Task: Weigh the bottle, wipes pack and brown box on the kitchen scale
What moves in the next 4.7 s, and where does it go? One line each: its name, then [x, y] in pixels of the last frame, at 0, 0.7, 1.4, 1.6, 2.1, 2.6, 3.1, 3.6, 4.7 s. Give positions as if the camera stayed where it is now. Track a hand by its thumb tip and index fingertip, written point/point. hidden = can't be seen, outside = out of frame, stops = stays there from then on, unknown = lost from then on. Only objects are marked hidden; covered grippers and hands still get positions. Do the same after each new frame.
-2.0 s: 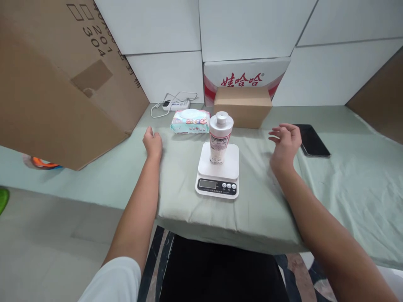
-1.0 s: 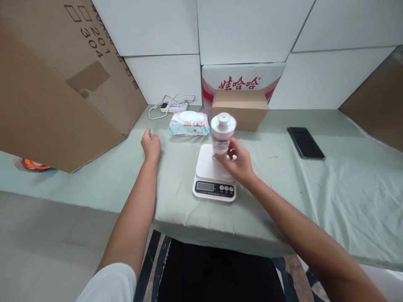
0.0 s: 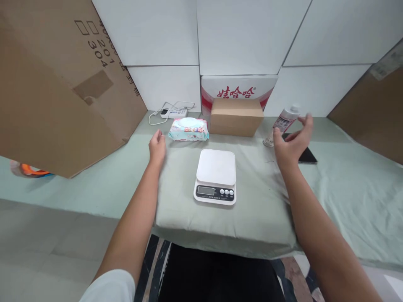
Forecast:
pastel wet wipes pack: [188, 129] [190, 129] [216, 155] [217, 158] [217, 157] [217, 157] [216, 160] [212, 151] [187, 130]
left hand: [164, 136]/[161, 129] [175, 123]/[181, 124] [195, 161]/[193, 141] [197, 163]/[194, 145] [171, 148]/[178, 138] [181, 152]/[189, 142] [195, 168]/[196, 145] [185, 152]/[195, 141] [171, 124]/[173, 121]
right hand: [272, 131]/[291, 116] [199, 138]/[198, 131] [230, 170]/[234, 151] [231, 172]/[233, 155] [260, 158]/[258, 162] unknown

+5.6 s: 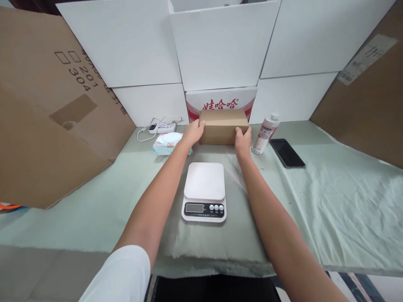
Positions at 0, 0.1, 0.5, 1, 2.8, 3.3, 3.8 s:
small brown cardboard box: [224, 127] [224, 123] [207, 143] [208, 165] [215, 123] [222, 127] [220, 130]
left hand: [208, 120]/[205, 124] [206, 118]/[204, 120] [163, 165]/[154, 143] [170, 182]/[168, 164] [175, 148]/[178, 134] [202, 137]/[203, 127] [189, 124]/[191, 120]

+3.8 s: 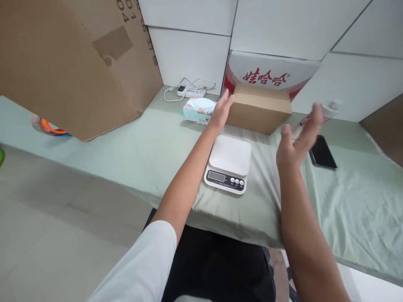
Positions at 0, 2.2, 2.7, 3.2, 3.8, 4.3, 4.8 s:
white bottle with pink label: [317, 117] [244, 129] [324, 124] [317, 129] [348, 127] stops
small brown cardboard box: [258, 108] [258, 108] [258, 108] [258, 108] [261, 107] [280, 88] [248, 138]
left hand: [230, 92]/[231, 88] [162, 112]/[162, 108] [163, 111]/[166, 107] [163, 112]/[163, 107] [240, 98]/[241, 96] [226, 94]/[225, 78] [206, 146]/[203, 128]
right hand: [288, 127]/[314, 104] [229, 147]/[236, 135] [296, 129]/[312, 129] [298, 132]/[329, 126] [282, 111]/[297, 111] [291, 132]/[338, 107] [274, 164]/[296, 146]

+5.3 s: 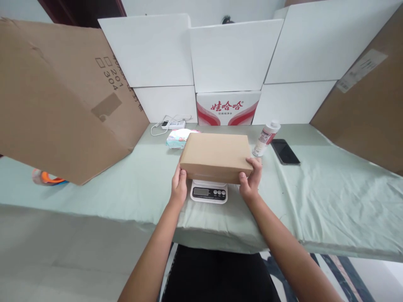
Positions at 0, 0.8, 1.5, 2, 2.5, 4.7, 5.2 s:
small brown cardboard box: [216, 156] [215, 156] [215, 156] [215, 157] [216, 156] [226, 130] [226, 130]
left hand: [183, 169]/[185, 159] [182, 170]/[184, 161] [181, 171]/[183, 160] [181, 170]/[184, 160] [182, 170]/[185, 160] [169, 130]/[174, 138] [167, 131]/[173, 140]
right hand: [240, 173]/[245, 159] [241, 172]/[246, 157] [245, 172]/[248, 156] [244, 171]/[247, 156] [243, 171]/[245, 155] [186, 146]/[195, 130] [184, 150]/[197, 134]

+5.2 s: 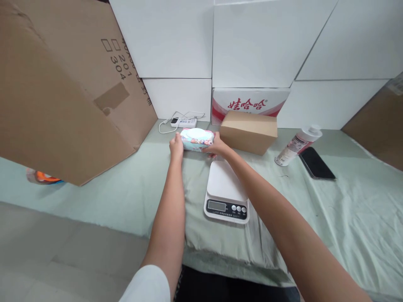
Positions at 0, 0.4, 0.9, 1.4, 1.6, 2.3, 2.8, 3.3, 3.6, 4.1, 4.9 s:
pastel wet wipes pack: [197, 140] [199, 134] [233, 173] [234, 176] [235, 176] [235, 176] [234, 174] [201, 132] [192, 139] [197, 143] [197, 143]
small brown cardboard box: [248, 133] [248, 133] [248, 133] [248, 133] [248, 133] [248, 133] [248, 133] [248, 133] [248, 133] [248, 133] [234, 154]
left hand: [177, 130]/[183, 140] [171, 122]/[183, 127] [207, 170]/[210, 160] [202, 167]/[208, 159] [202, 167]/[207, 158] [201, 166]/[204, 156] [208, 168]/[207, 155] [181, 128]/[181, 120] [179, 137]/[181, 129] [201, 125]/[200, 117] [190, 174]/[182, 154]
right hand: [196, 153]/[211, 135] [203, 146]/[214, 129] [236, 190]/[250, 162] [252, 182]/[253, 159] [256, 181]/[258, 159] [241, 189]/[252, 158] [241, 187]/[249, 158] [205, 145]/[215, 117] [200, 149]/[202, 130] [255, 131]/[271, 118] [264, 180]/[273, 154]

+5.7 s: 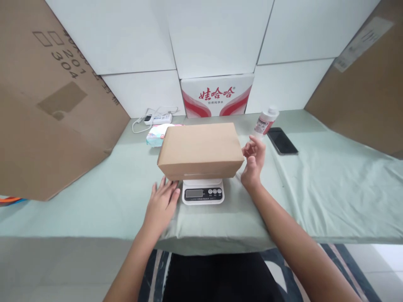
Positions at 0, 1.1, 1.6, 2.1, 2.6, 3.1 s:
small brown cardboard box: [201, 150] [201, 150] [201, 150] [201, 150] [215, 138] [215, 108]
right hand: [251, 157]/[248, 134] [254, 147]/[250, 135] [255, 145]/[252, 134] [257, 145]/[252, 133] [260, 146]/[253, 128] [244, 109]/[244, 100]

